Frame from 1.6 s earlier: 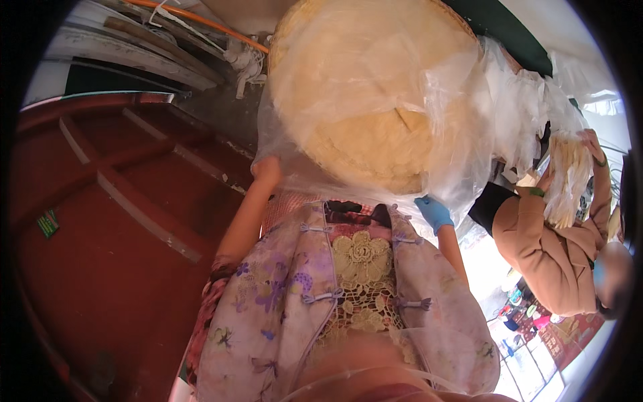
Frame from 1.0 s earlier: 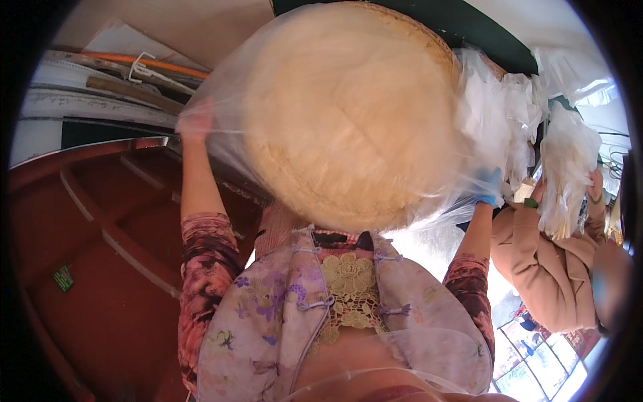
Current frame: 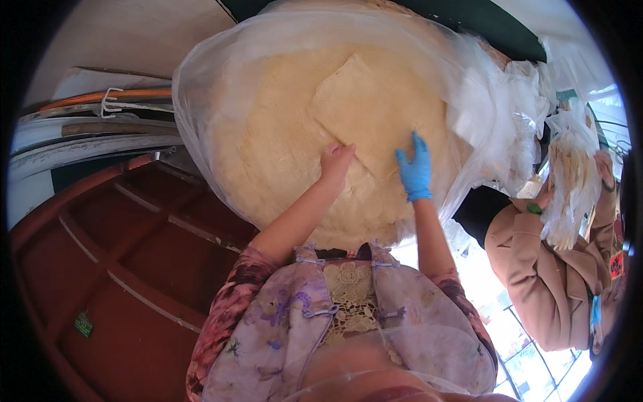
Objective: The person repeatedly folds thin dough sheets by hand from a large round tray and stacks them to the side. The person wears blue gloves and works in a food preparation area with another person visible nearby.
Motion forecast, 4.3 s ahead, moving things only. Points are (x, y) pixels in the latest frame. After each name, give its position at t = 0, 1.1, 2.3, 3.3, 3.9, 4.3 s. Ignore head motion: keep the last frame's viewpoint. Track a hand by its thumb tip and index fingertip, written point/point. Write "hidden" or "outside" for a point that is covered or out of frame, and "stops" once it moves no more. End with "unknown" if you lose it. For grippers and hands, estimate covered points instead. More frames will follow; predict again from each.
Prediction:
thin yellow dough sheet: (370, 119) (506, 106) (495, 144) stops
thin yellow dough sheet: (327, 141) (327, 141) (340, 138) (461, 172) (393, 143) (384, 152)
left hand: (353, 146)/(351, 148) (292, 171)/(284, 160) (309, 166)/(292, 158) (349, 212)/(320, 164) (338, 232)/(335, 219) (349, 194)/(357, 177)
right hand: (400, 149)/(414, 133) (504, 136)/(503, 129) (297, 163)/(306, 137) (490, 28)/(449, 5) (484, 180)/(476, 170) (487, 184)/(484, 178)

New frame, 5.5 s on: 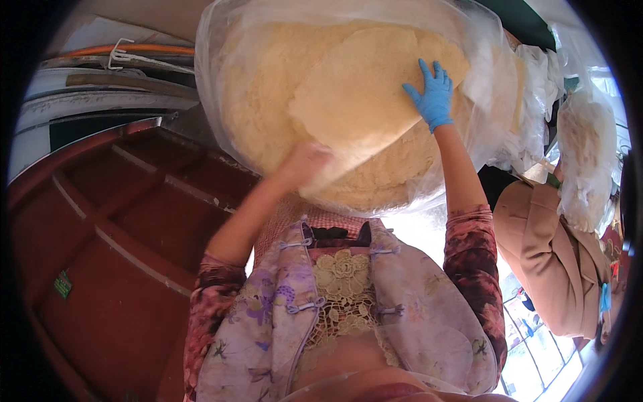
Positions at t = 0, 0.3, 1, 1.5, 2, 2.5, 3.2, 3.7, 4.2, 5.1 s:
thin yellow dough sheet: (367, 100) (353, 118) (364, 125) (383, 119) (382, 116) (380, 112) (376, 110) (379, 112) (370, 109) (369, 118)
left hand: (330, 155)/(330, 154) (321, 198)/(310, 192) (336, 210)/(344, 201) (323, 106)/(315, 99) (351, 170)/(359, 134) (340, 187)/(355, 154) (353, 179)/(373, 147) (334, 144)/(346, 134) (358, 132)/(364, 107) (340, 140)/(340, 127)
right hand: (406, 84)/(423, 60) (405, 116)/(420, 94) (354, 206)/(343, 171) (368, 168)/(366, 163) (381, 168)/(381, 169) (378, 139)/(382, 121) (405, 138)/(414, 120) (382, 173)/(385, 136) (379, 153)/(376, 149) (394, 171)/(391, 155)

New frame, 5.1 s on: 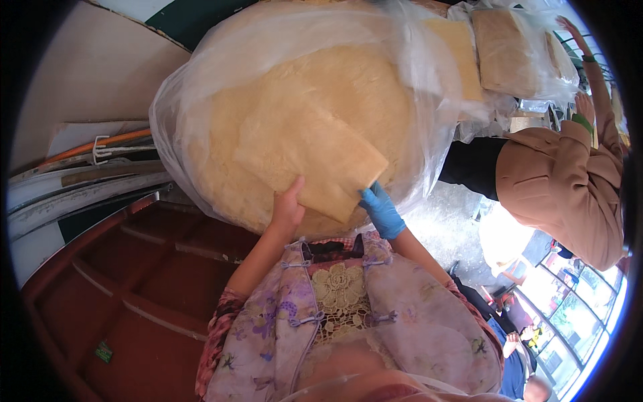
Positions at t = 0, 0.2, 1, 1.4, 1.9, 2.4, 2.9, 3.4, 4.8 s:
thin yellow dough sheet: (311, 153) (354, 97) (455, 53) stops
thin yellow dough sheet: hidden (285, 156) (285, 156) (285, 153) (288, 141) (344, 88) (395, 48) (320, 125) (265, 119)
left hand: (302, 177)/(301, 164) (346, 149)/(344, 125) (269, 192)/(254, 188) (255, 181)/(248, 177) (278, 160)/(274, 153) (182, 50)/(176, 47) (217, 116)/(195, 109) (337, 143)/(332, 121) (252, 162)/(238, 154)
right hand: (358, 188)/(356, 173) (412, 153)/(414, 135) (476, 96)/(486, 94) (263, 179)/(257, 150) (298, 123)/(292, 109) (364, 98)/(349, 72) (554, 31)/(528, 12) (420, 159)/(416, 143) (303, 193)/(284, 165)

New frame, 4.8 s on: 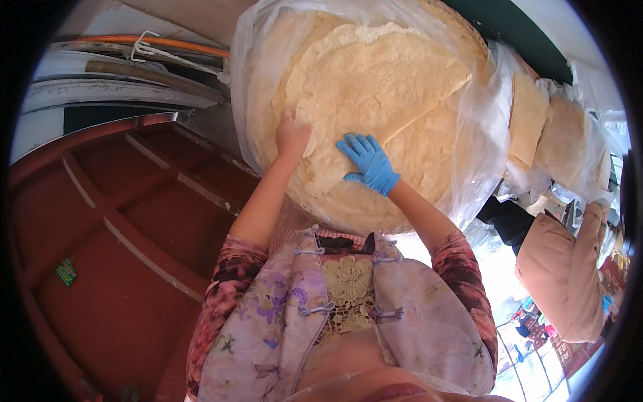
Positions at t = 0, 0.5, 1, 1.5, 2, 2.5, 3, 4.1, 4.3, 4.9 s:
thin yellow dough sheet: (367, 95) (374, 96) (385, 82) (385, 81) (356, 104) (379, 92) (371, 102) (528, 117) stops
thin yellow dough sheet: hidden hidden hidden hidden hidden hidden (332, 149) (356, 122) (365, 122) (368, 125)
left hand: (306, 125)/(294, 110) (325, 102)/(327, 100) (344, 116)/(335, 91) (363, 117)/(360, 91) (333, 133)/(330, 130) (376, 118)/(370, 92) (361, 131)/(358, 121) (295, 140)/(283, 132) (292, 136)/(280, 129) (349, 135)/(347, 126)
right hand: (345, 177)/(340, 143) (352, 162)/(338, 146) (377, 135)/(372, 136) (381, 136)/(385, 101) (372, 164)/(366, 135) (400, 134)/(390, 131) (397, 155)/(390, 153) (471, 149)/(483, 140) (362, 149)/(371, 121) (325, 104)/(332, 88)

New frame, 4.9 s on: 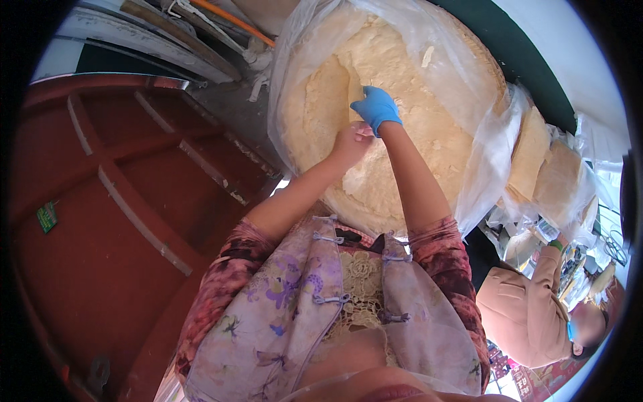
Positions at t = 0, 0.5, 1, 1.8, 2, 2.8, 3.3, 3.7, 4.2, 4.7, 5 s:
thin yellow dough sheet: (392, 131) (442, 125) (553, 202) (401, 145) (403, 138) (392, 113) (395, 114) (412, 104) (421, 109) (402, 113) (399, 109)
left hand: (368, 137)/(368, 128) (348, 121)/(342, 102) (407, 99)/(405, 75) (388, 154)/(394, 130) (369, 191)/(376, 170) (313, 138)/(301, 121) (318, 134)/(305, 116) (359, 155)/(354, 125) (382, 119)/(380, 91) (372, 123)/(370, 115) (385, 127)/(379, 119)
right hand: (354, 103)/(362, 90) (477, 126)/(478, 122) (608, 217)/(607, 176) (471, 197)/(471, 184) (475, 161)/(472, 150) (421, 129)/(442, 113) (347, 166)/(352, 133) (385, 142)/(381, 136) (399, 158)/(410, 145) (390, 170)/(398, 134) (390, 157)/(393, 143)

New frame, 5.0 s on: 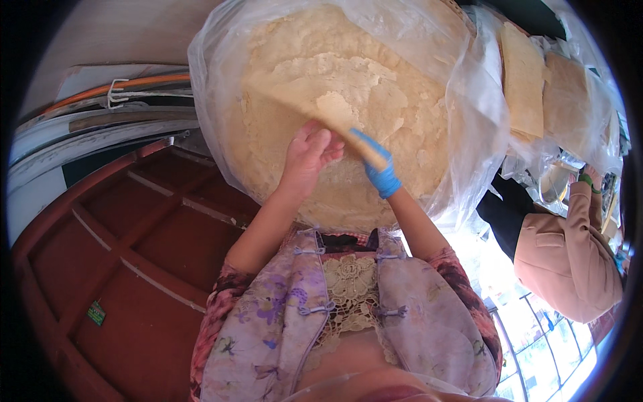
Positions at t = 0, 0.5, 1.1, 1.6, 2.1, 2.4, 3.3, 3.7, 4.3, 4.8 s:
thin yellow dough sheet: (332, 106) (373, 80) (342, 97) (530, 82) (525, 78) (522, 86) stops
thin yellow dough sheet: hidden hidden (339, 121) (339, 121) (339, 121) (339, 121) (339, 121) (345, 118) (348, 119) (379, 95)
left hand: (325, 133)/(322, 122) (366, 94)/(354, 68) (345, 122)/(341, 111) (417, 140)/(419, 124) (285, 161)/(274, 154) (275, 155)/(261, 149) (275, 122)/(251, 115) (293, 120)/(274, 107) (293, 134)/(262, 119) (300, 121)/(286, 108)
right hand: (358, 151)/(357, 134) (392, 118)/(384, 114) (378, 151)/(372, 148) (532, 130)/(528, 118) (528, 134)/(522, 127) (386, 142)/(391, 118) (284, 111)/(287, 94) (267, 114)/(283, 77) (291, 97)/(296, 73) (405, 86)/(409, 83)

